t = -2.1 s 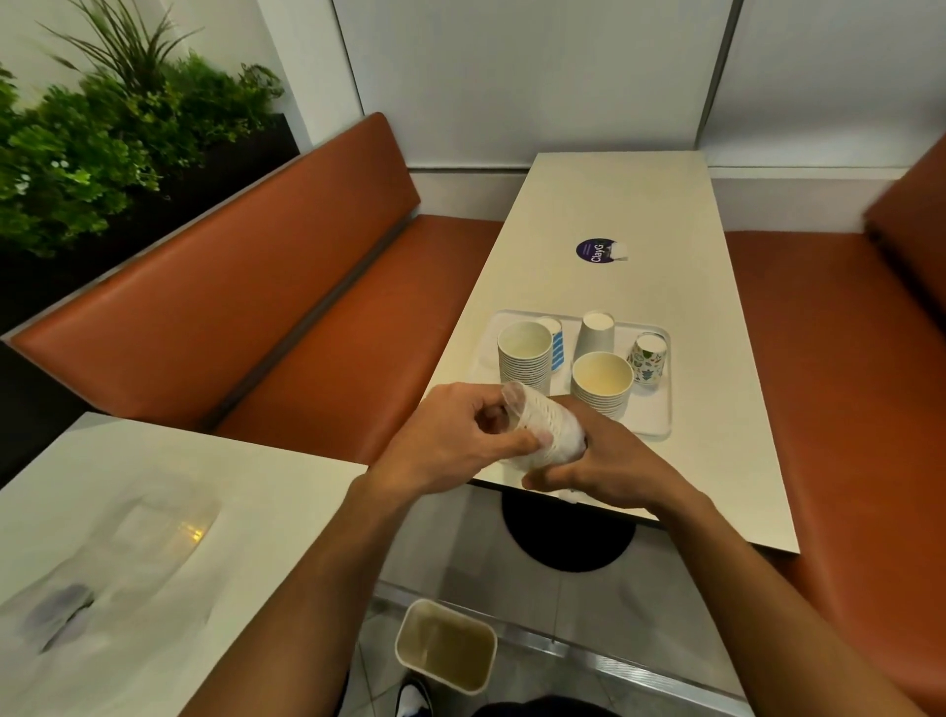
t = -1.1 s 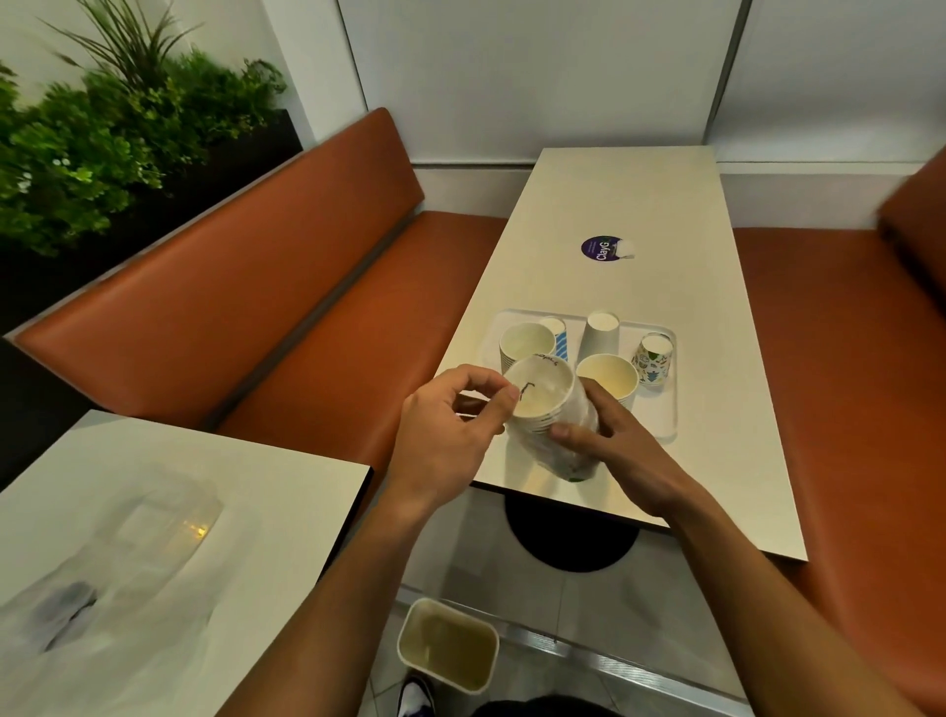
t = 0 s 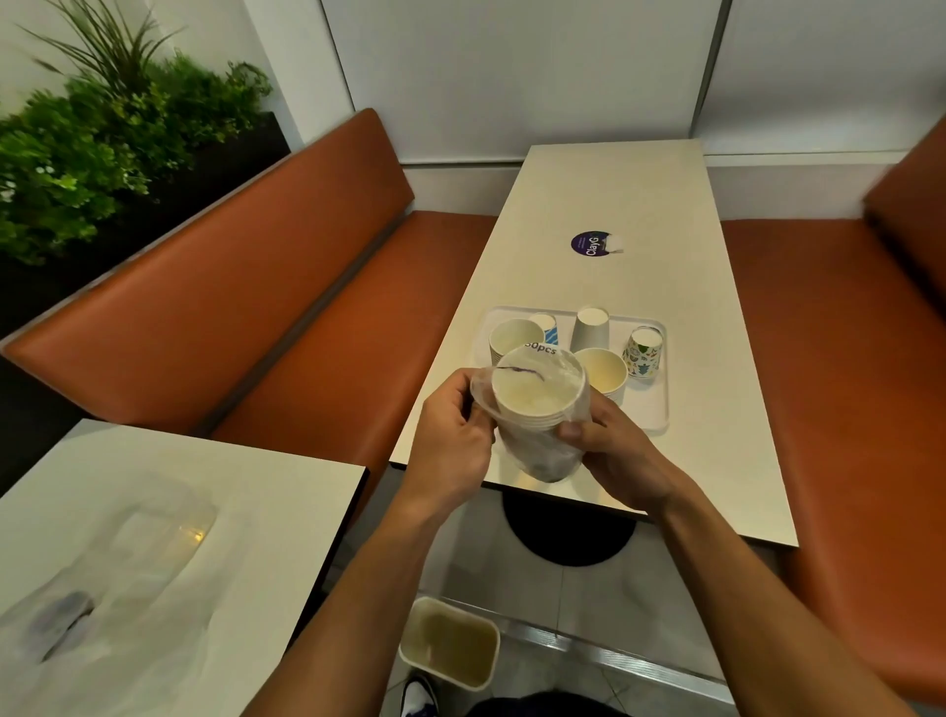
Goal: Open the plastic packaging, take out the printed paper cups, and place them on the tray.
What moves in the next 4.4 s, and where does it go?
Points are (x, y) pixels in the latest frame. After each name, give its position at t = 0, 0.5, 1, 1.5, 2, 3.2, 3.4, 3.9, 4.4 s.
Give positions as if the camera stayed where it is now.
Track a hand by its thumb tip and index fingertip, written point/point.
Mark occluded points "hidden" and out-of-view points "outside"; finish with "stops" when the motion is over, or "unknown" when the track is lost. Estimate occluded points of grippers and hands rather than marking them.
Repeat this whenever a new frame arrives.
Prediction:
stack of printed paper cups: (541, 411) (559, 404) (552, 444) (539, 436) (557, 430) (544, 406) (551, 410) (543, 400) (553, 392)
clear plastic cup sleeve: (532, 418) (553, 404) (551, 452) (538, 450) (558, 456) (533, 440) (536, 442) (529, 432) (530, 419)
left hand: (488, 391)/(508, 387) (543, 461)/(526, 399) (585, 505)/(556, 434) (567, 501)/(540, 432) (566, 500)/(543, 421) (557, 471)/(535, 402) (559, 481)/(540, 405) (555, 465)/(534, 401) (569, 446)/(525, 377)
right hand: (539, 427)/(524, 375) (558, 387)/(546, 358) (528, 453)/(529, 344) (589, 384)/(527, 377) (560, 385)/(552, 387) (513, 424)/(518, 364) (522, 444)/(520, 381) (503, 431)/(511, 371) (516, 376)/(563, 335)

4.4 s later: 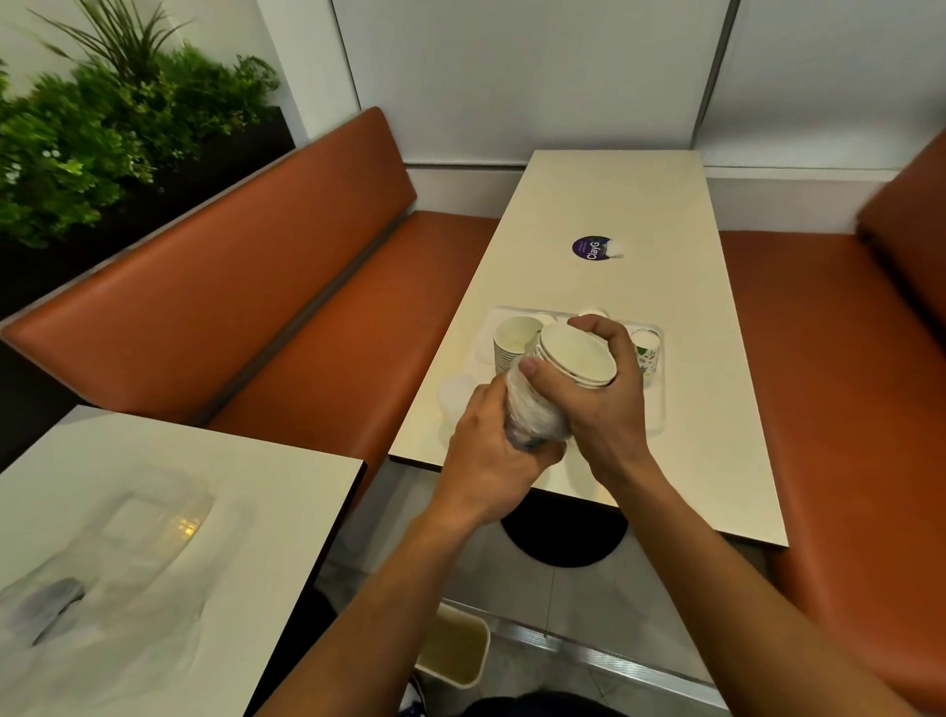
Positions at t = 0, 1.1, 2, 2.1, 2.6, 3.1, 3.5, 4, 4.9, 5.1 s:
stack of printed paper cups: (559, 384) (549, 368) (583, 354) (586, 350) (576, 360) (596, 349) (585, 353) (596, 343) (591, 352) (575, 353)
clear plastic cup sleeve: (535, 409) (538, 395) (570, 378) (569, 377) (560, 389) (552, 388) (541, 416) (554, 398) (530, 419) (519, 432)
left hand: (572, 437)/(531, 370) (553, 422)/(541, 368) (545, 417)/(544, 385) (547, 439)/(540, 386) (539, 437)/(510, 457) (500, 440)/(502, 427) (552, 419)/(525, 376) (546, 426)/(559, 437) (526, 412)/(514, 417) (504, 407)/(497, 402)
right hand: (525, 366)/(570, 329) (515, 404)/(504, 354) (624, 275)/(576, 277) (632, 273)/(577, 275) (587, 307)/(542, 310) (644, 297)/(593, 301) (589, 303)/(590, 302) (615, 285)/(588, 294) (606, 291)/(572, 303) (579, 298)/(564, 304)

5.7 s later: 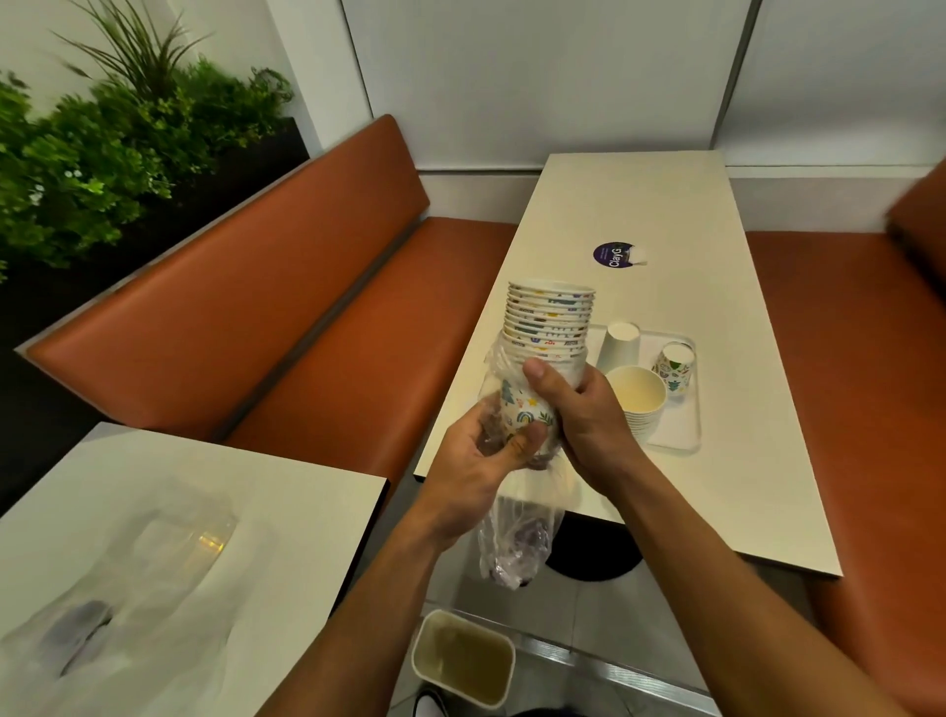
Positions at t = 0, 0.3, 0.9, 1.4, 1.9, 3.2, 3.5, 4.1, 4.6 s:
stack of printed paper cups: (541, 362) (507, 354) (490, 342) (491, 344) (495, 349) (381, 368) (276, 366) (128, 400) (45, 423)
clear plastic cup sleeve: (522, 485) (485, 472) (424, 424) (428, 433) (477, 459) (471, 467) (366, 457) (193, 502) (97, 522)
left hand: (539, 422)/(533, 389) (509, 414)/(504, 375) (432, 340)/(441, 330) (437, 340)/(449, 352) (478, 374)/(468, 313) (404, 386)/(381, 335) (298, 386)/(274, 337) (141, 422)/(130, 379) (59, 433)/(48, 399)
right hand: (513, 363)/(510, 350) (493, 378)/(483, 350) (455, 367)/(461, 333) (452, 389)/(469, 340) (481, 403)/(485, 359) (441, 371)/(435, 412) (380, 391)/(368, 387) (247, 418)/(227, 418) (152, 428)/(162, 463)

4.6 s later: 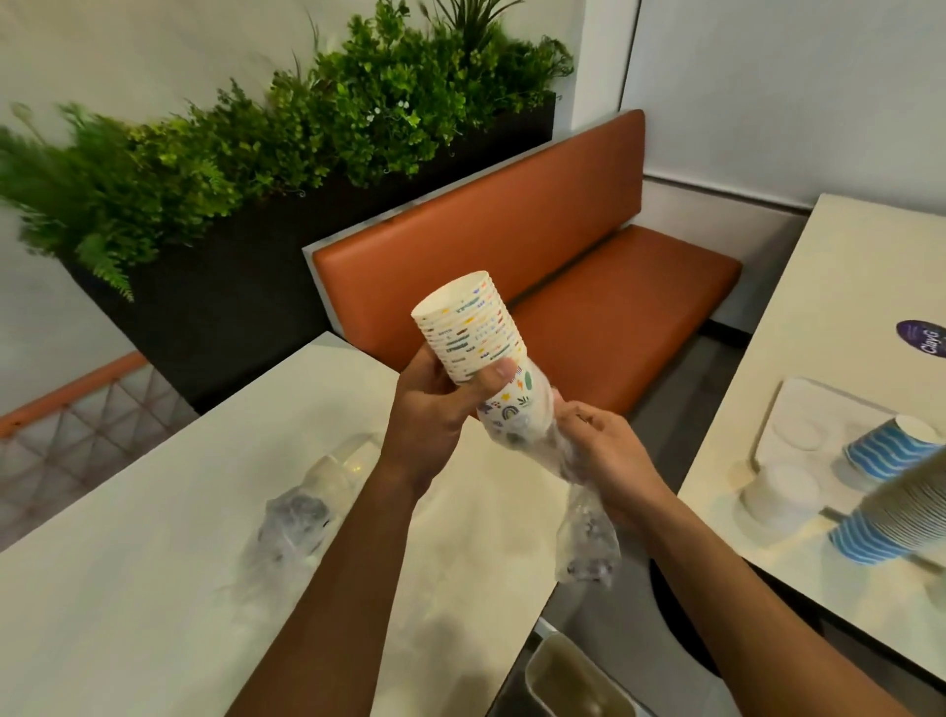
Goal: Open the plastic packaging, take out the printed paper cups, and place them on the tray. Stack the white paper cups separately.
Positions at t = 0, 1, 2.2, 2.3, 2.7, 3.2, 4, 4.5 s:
stack of printed paper cups: (482, 355) (152, 561) (278, 575) (310, 555) (542, 511) outside outside outside
clear plastic cup sleeve: (576, 495) (327, 586) (340, 605) (340, 605) (340, 605) (340, 605) hidden hidden
left hand: (503, 372)/(482, 330) (207, 569)/(173, 540) (327, 586)/(281, 550) (355, 573)/(310, 526) (558, 564)/(527, 480) outside/(937, 568) outside outside
right hand: (550, 391)/(533, 427) (338, 568)/(339, 537) (322, 513)/(322, 513) (338, 514)/(347, 497) (534, 548)/(537, 489) outside outside outside

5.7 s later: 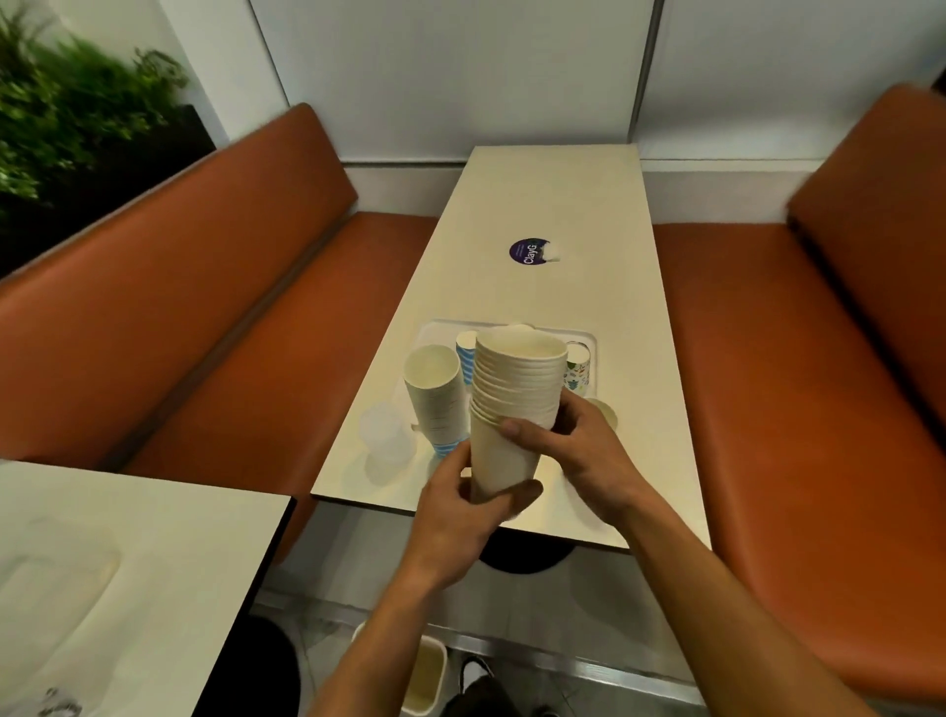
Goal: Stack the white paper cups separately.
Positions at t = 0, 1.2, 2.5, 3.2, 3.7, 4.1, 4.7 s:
stack of white paper cups: (513, 407) (640, 241) (600, 256) (545, 281) (606, 280) (635, 291) (617, 296)
white paper cup: hidden (467, 263) (526, 309) (526, 309) (526, 309) (526, 309) hidden
white paper cup: hidden hidden hidden (492, 280) (496, 234) (526, 313) (525, 350)
left hand: (538, 480)/(499, 431) (472, 282)/(454, 251) (542, 223)/(533, 222) (480, 285)/(485, 260) (489, 218)/(482, 223) (526, 312)/(526, 280) (524, 350)/(534, 321)
right hand: (498, 427)/(507, 387) (644, 224)/(640, 224) (616, 240)/(607, 245) (555, 301)/(570, 263) (611, 300)/(626, 275) (645, 306)/(654, 300) (626, 312)/(638, 303)

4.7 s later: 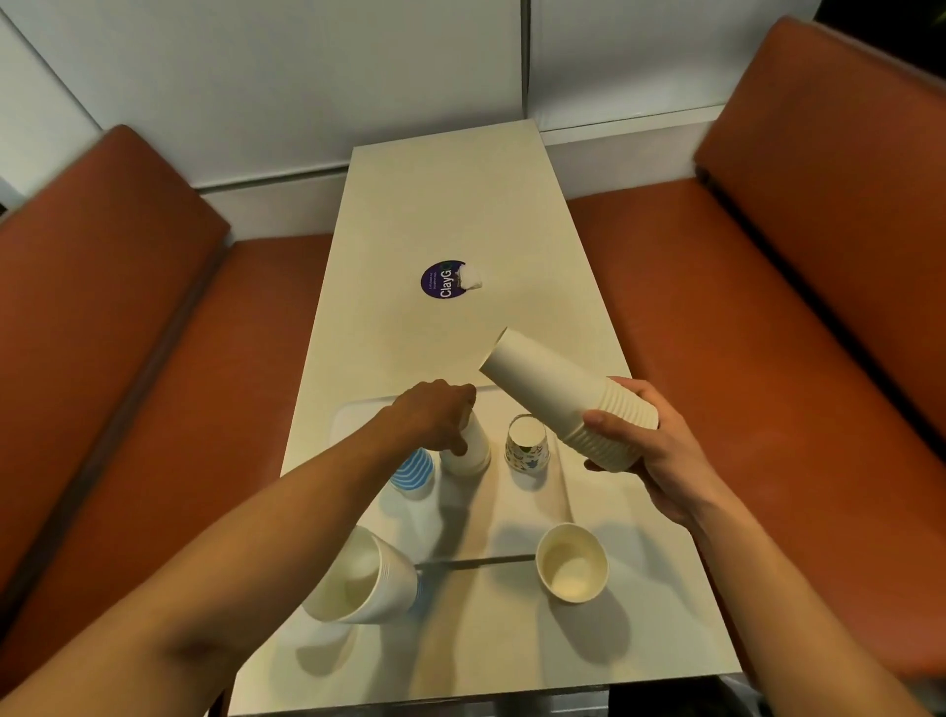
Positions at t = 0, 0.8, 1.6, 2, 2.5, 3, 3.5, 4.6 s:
stack of white paper cups: (571, 399) (568, 403) (572, 387) (541, 395) (553, 406) (565, 384) (543, 400) (556, 391)
white paper cup: hidden (421, 367) (462, 438) (448, 447) (448, 447) (448, 447) hidden hidden
white paper cup: hidden hidden hidden hidden (452, 355) (441, 394) (461, 435) (454, 439)
left hand: (465, 450)/(469, 401) (408, 361)/(413, 323) (465, 442)/(473, 397) (456, 397)/(452, 324) (420, 352)/(430, 321) (439, 394)/(438, 348) (466, 446)/(474, 396) (388, 337)/(393, 304)
right hand: (590, 431)/(595, 390) (565, 432)/(579, 385) (591, 406)/(597, 380) (562, 414)/(565, 383) (549, 418)/(552, 378) (582, 399)/(588, 371) (560, 412)/(565, 384) (586, 402)/(588, 371)

